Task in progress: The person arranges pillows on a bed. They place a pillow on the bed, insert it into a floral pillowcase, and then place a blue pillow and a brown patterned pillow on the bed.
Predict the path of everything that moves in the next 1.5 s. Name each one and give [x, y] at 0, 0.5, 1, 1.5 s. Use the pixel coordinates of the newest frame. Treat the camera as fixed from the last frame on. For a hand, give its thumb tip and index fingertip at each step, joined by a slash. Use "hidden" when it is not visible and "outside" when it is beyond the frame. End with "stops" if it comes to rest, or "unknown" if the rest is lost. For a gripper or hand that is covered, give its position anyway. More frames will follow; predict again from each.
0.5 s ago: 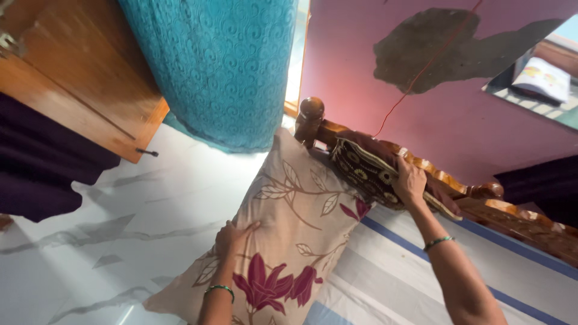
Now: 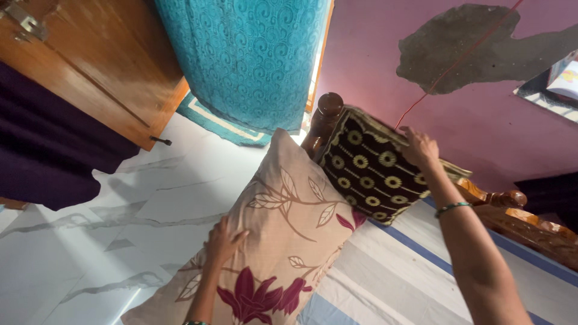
beige floral pillow: [266, 244] [267, 255] stops
left hand: [247, 231]/[225, 215] [298, 234]/[284, 208] outside outside
right hand: [397, 147]/[403, 127] [357, 218]/[369, 192] [299, 302]/[298, 273] outside

